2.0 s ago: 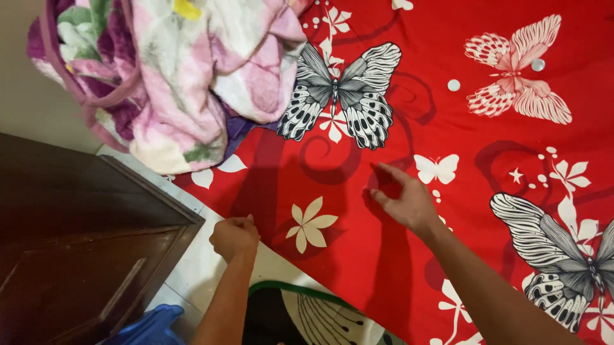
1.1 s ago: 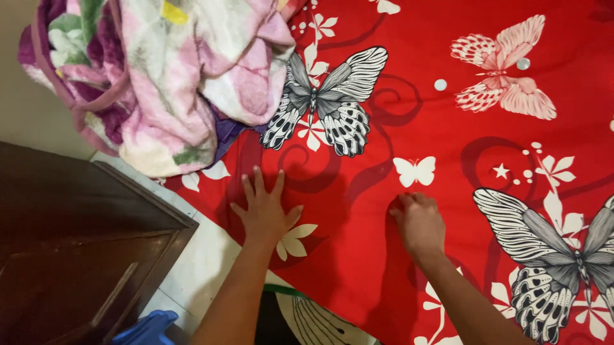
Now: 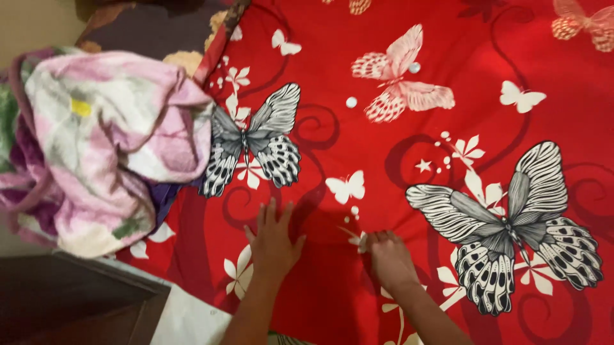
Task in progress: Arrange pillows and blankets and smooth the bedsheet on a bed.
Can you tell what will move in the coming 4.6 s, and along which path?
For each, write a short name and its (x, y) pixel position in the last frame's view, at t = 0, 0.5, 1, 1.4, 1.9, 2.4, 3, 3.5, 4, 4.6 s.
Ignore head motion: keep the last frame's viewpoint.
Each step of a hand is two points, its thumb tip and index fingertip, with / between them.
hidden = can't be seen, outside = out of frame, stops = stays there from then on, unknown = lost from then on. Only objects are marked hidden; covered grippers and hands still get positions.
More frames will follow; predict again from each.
red butterfly-print bedsheet: (403, 149) (427, 140) (422, 152) (406, 160) (397, 164) (391, 166) (400, 203) (414, 205) (442, 205) (454, 192)
left hand: (302, 239)/(288, 201) (317, 244)/(305, 206) (323, 263)/(315, 218) (323, 283)/(319, 224) (316, 285)/(318, 228) (311, 289)/(314, 231) (330, 295)/(332, 239) (340, 303)/(341, 237) (417, 290)/(415, 251) (407, 265)/(413, 265)
right hand: (374, 254)/(370, 248) (351, 313)/(356, 294) (355, 307)/(356, 302) (359, 276)/(360, 243) (371, 271)/(368, 265) (363, 314)/(363, 290) (375, 313)/(370, 291) (374, 313)/(374, 306) (524, 326)/(556, 316) (544, 337)/(539, 322)

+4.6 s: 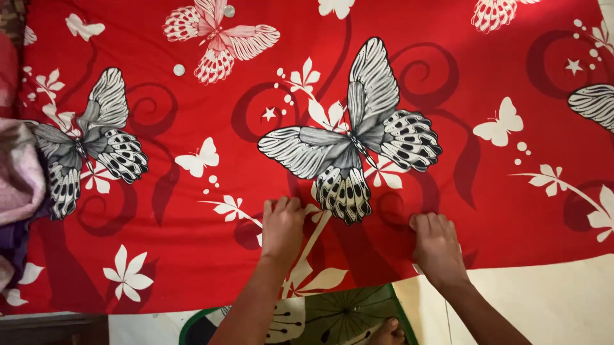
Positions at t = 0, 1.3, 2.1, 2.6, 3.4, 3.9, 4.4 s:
red butterfly-print bedsheet: (317, 134) (301, 92) (300, 80) outside stops
left hand: (295, 220)/(302, 218) (247, 213)/(235, 184) (232, 206)/(220, 170) (143, 118)/(126, 104) unknown
right hand: (422, 233)/(414, 224) (327, 203)/(322, 176) (336, 177)/(333, 167) (323, 104)/(315, 86) unknown

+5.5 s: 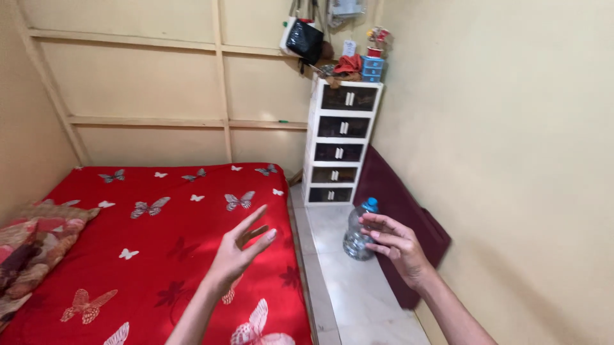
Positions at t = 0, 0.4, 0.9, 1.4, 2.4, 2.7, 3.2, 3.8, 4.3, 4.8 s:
left hand: (273, 236)/(264, 207) (292, 205)/(273, 188) (298, 181)/(274, 171) (281, 141)/(261, 134) (244, 99)/(228, 97) (235, 93)/(219, 92) (222, 89)/(207, 88) (214, 90)/(197, 93) (207, 104)/(190, 110) (200, 122)/(185, 129)
right hand: (374, 231)/(365, 215) (357, 187)/(344, 179) (343, 155)/(330, 151) (321, 125)/(310, 122) (267, 83)/(260, 83) (255, 80)/(248, 79) (236, 77)/(230, 77) (218, 83)/(211, 84) (213, 95)/(207, 97) (207, 108)/(201, 111)

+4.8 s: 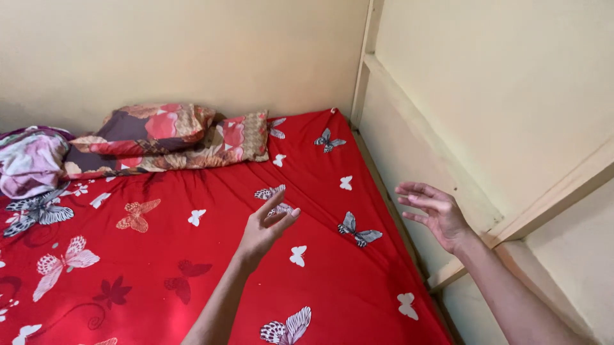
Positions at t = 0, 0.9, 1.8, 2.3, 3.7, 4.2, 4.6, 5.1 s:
red butterfly-print bedsheet: (182, 259) (182, 259) (272, 227) (283, 222) (319, 207) (311, 196) (304, 189) (304, 189)
left hand: (297, 213)/(280, 189) (307, 230)/(295, 222) (325, 277)/(303, 253) (330, 275)/(307, 251) (325, 293)/(300, 268) unknown
right hand: (413, 196)/(403, 184) (373, 230)/(368, 224) (376, 239)/(384, 231) (404, 232)/(405, 234) (386, 216)/(394, 220) (385, 211)/(392, 208) (372, 215)/(382, 207) (372, 211)/(382, 203)

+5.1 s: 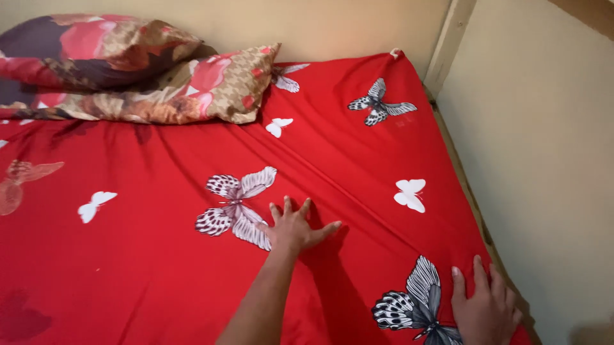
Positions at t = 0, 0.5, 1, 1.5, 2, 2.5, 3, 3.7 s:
red butterfly-print bedsheet: (259, 220) (259, 220) (307, 151) (290, 160) (299, 162) (332, 144) (317, 143) (333, 136)
left hand: (339, 229)/(304, 199) (341, 228)/(311, 196) (337, 225)/(307, 194) (340, 221)/(309, 191) (341, 218)/(310, 187) (343, 200)/(311, 169) (335, 194)/(305, 166) (331, 188)/(308, 164)
right hand: (455, 273)/(478, 259) (458, 239)/(483, 233) (443, 199)/(452, 197) (462, 200)/(467, 199) (490, 206)/(498, 212) (446, 165)/(454, 173) (461, 174)/(469, 179) (466, 166)/(475, 172)

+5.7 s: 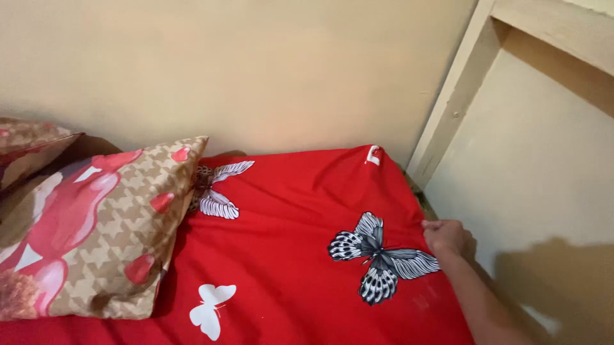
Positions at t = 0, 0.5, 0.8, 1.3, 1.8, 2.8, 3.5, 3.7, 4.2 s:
red butterfly-print bedsheet: (307, 264) (273, 295) stops
right hand: (426, 229)/(430, 231) (436, 216)/(446, 202) (411, 230)/(425, 209) outside outside outside unknown

